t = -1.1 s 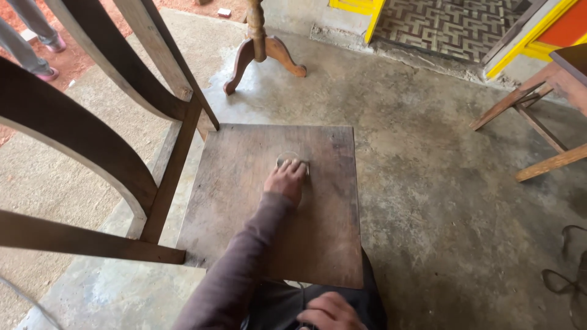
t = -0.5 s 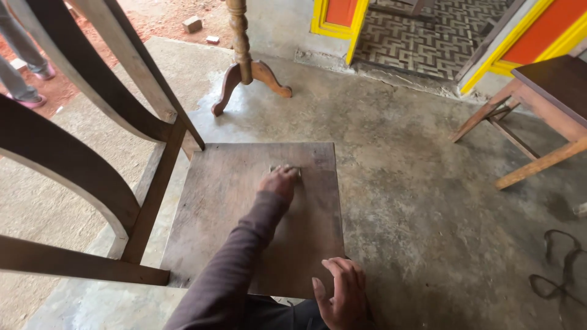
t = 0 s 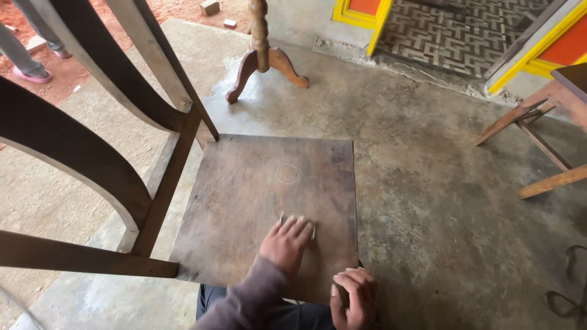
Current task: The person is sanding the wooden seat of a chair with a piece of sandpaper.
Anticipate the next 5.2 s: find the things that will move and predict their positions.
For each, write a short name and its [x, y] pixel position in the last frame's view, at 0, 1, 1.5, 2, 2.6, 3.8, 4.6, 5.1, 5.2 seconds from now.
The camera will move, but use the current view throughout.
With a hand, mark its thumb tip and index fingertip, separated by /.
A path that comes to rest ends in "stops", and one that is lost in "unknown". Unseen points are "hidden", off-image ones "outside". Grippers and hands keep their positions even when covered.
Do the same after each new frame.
small folded piece of sandpaper: [298, 227] [318, 176] [302, 180] [290, 201] [286, 177] [293, 170] [290, 176] [292, 174] [292, 169]
left hand: [299, 241]/[308, 221] [321, 198]/[328, 178] [305, 193]/[314, 178] [291, 213]/[299, 197] [289, 187]/[296, 175] [298, 182]/[301, 176] [293, 188]/[299, 178] [297, 189]/[301, 179] [297, 179]/[301, 174]

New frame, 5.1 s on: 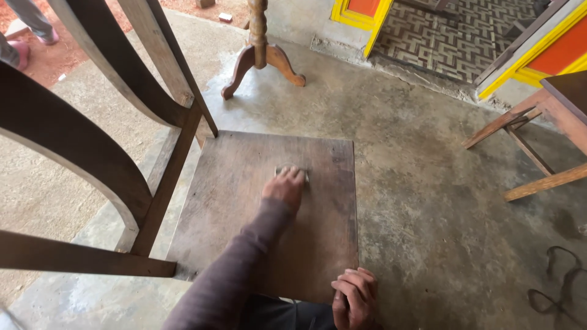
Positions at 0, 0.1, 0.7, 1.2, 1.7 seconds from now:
small folded piece of sandpaper: [292, 174] [292, 169] [293, 181] [294, 184] [294, 192]
left hand: [297, 189]/[300, 179] [297, 179]/[301, 174] [296, 192]/[301, 181] [297, 196]/[300, 186] [299, 200]/[301, 192]

